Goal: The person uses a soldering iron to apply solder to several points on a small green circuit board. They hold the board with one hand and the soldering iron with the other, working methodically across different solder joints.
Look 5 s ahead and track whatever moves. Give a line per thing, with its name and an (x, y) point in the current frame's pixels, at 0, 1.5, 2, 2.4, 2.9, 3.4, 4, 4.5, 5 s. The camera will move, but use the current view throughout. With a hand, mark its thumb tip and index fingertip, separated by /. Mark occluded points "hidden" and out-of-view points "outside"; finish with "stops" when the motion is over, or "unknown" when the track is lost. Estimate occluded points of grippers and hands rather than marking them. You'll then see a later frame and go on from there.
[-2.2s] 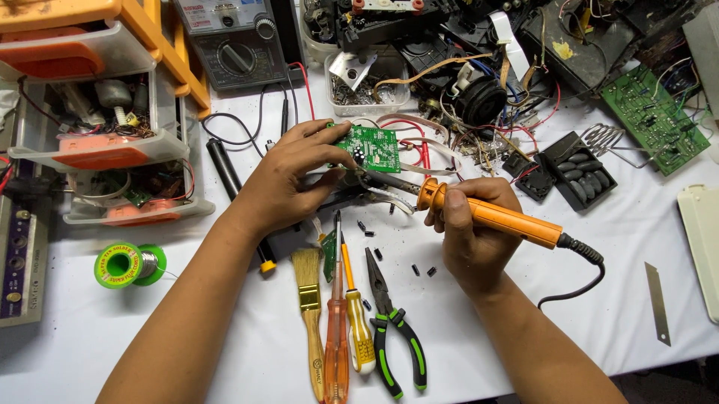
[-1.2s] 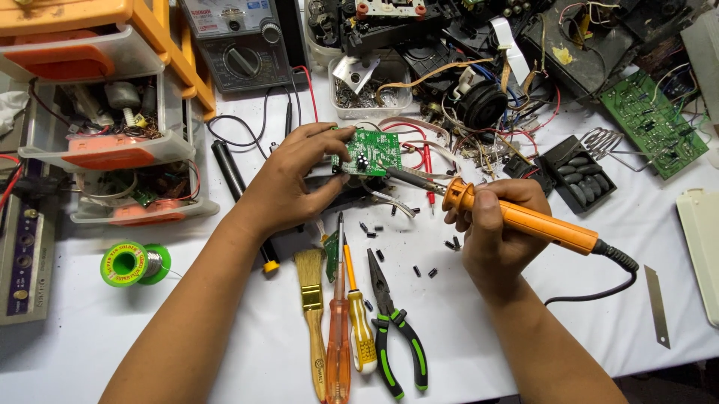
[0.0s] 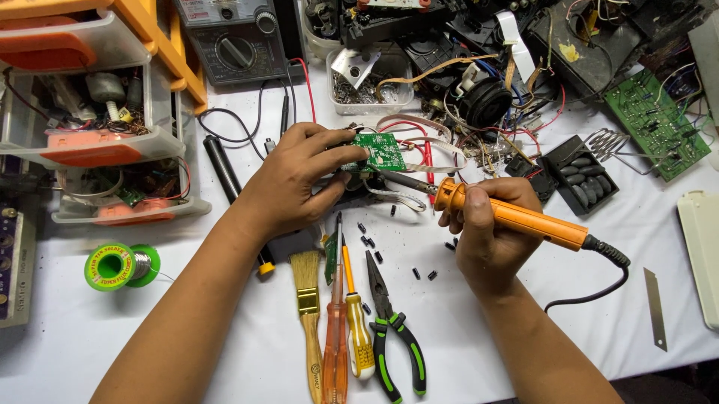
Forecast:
orange soldering iron: (498, 211) (496, 211) (494, 210) (496, 209) (531, 206) (536, 208) (521, 212) (503, 213) (498, 213)
left hand: (345, 176)/(367, 153) (344, 175)/(370, 153) (346, 176)/(369, 155) (344, 175)/(370, 157) (347, 177)/(363, 158) (349, 183)/(360, 167) (353, 183)/(371, 159) (351, 182)/(369, 163) (352, 180)/(366, 164)
right hand: (477, 195)/(467, 193) (476, 192)/(467, 190) (476, 193)/(467, 190) (477, 192)/(467, 194) (510, 180)/(499, 186) (514, 181)/(505, 189) (497, 187)/(488, 194) (480, 193)/(474, 196) (478, 193)/(470, 195)

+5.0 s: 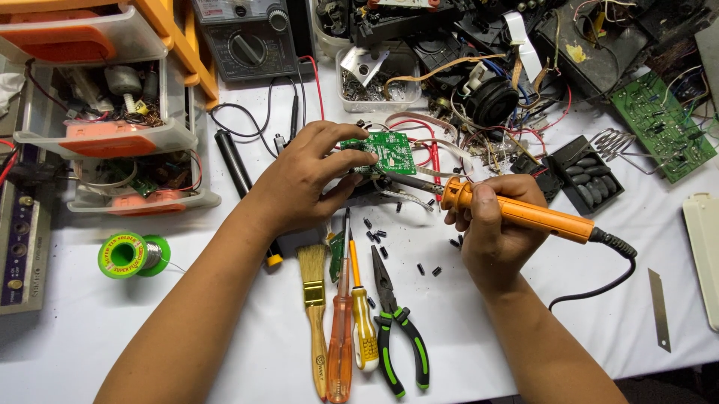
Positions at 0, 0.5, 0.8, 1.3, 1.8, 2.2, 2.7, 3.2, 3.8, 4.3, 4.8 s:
orange soldering iron: (503, 209) (533, 208) (606, 199) (698, 168) (479, 114) (565, 108) (539, 125) (542, 183) (504, 209) (496, 204) (496, 204)
right hand: (484, 189)/(476, 192) (510, 185)/(501, 191) (594, 177)/(587, 187) (687, 139)/(686, 148) (457, 93)/(460, 95) (531, 77)/(531, 69) (520, 97)/(512, 104) (532, 159)/(519, 163) (487, 190)/(477, 193) (481, 187)/(470, 187) (480, 186)/(470, 185)

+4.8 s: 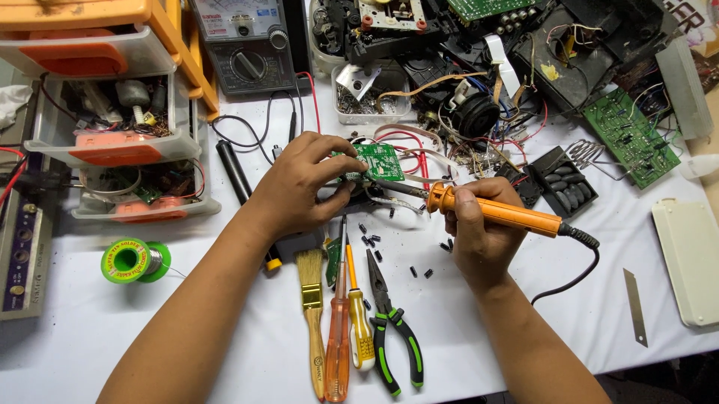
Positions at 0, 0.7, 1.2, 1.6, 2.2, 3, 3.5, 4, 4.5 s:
orange soldering iron: (482, 209) (480, 210) (501, 209) (515, 205) (497, 207) (487, 206) (487, 205) (502, 204) (498, 206)
right hand: (467, 192)/(458, 192) (465, 193)/(457, 194) (488, 191)/(478, 193) (499, 186)/(489, 187) (480, 190)/(473, 193) (471, 187)/(461, 190) (471, 187)/(462, 189) (485, 184)/(476, 188) (482, 188)/(474, 192)

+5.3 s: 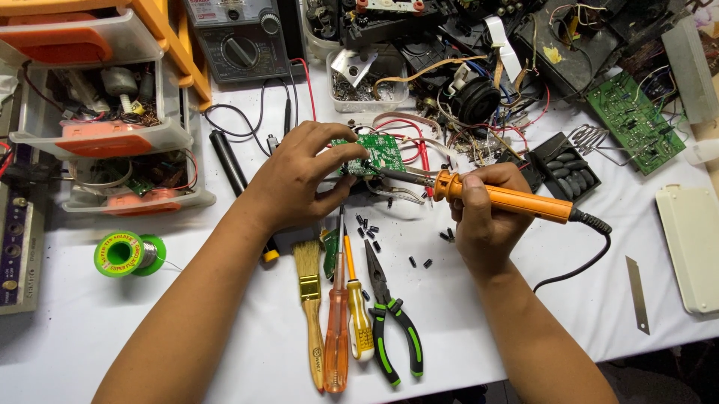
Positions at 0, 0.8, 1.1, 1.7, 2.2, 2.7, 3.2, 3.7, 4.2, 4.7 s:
orange soldering iron: (492, 196) (491, 198) (508, 198) (492, 198) (487, 197) stops
right hand: (473, 177)/(467, 182) (474, 179)/(466, 183) (487, 179)/(481, 185) (475, 178)/(467, 183) (471, 180)/(463, 182) stops

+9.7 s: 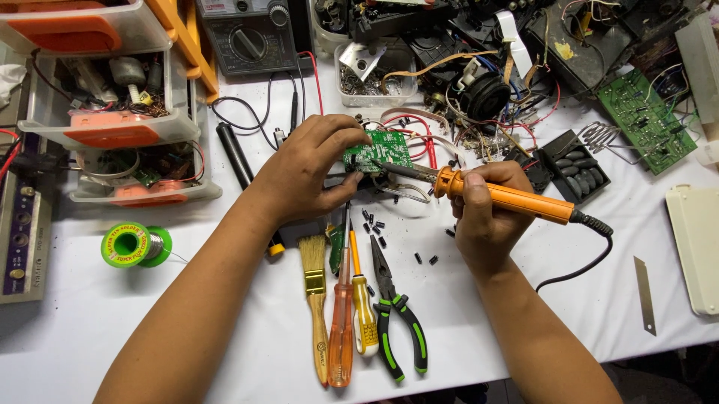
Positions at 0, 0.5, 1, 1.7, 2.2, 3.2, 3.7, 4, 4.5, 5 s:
orange soldering iron: (492, 194) (525, 193) (556, 190) (574, 199) (530, 201) (475, 210) (474, 212) (485, 209) (493, 208) (484, 209)
small green circuit board: (376, 151) (378, 154) (379, 155) (380, 164) (360, 132) (361, 130) (361, 130) (358, 143) stops
left hand: (360, 173)/(373, 135) (360, 176)/(373, 133) (354, 145)/(365, 122) (354, 142)/(362, 133) (321, 129)/(328, 115) (327, 130)/(335, 117) (327, 130)/(335, 119) (321, 134)/(338, 113) (311, 151)/(326, 123) (320, 167)/(342, 144)
right hand: (476, 175)/(467, 178) (508, 169)/(499, 177) (542, 166)/(529, 173) (563, 170)/(548, 173) (519, 182)/(507, 183) (460, 201)/(457, 196) (458, 200)/(454, 197) (472, 194)/(466, 192) (478, 196)/(476, 195) (469, 196)/(464, 196)

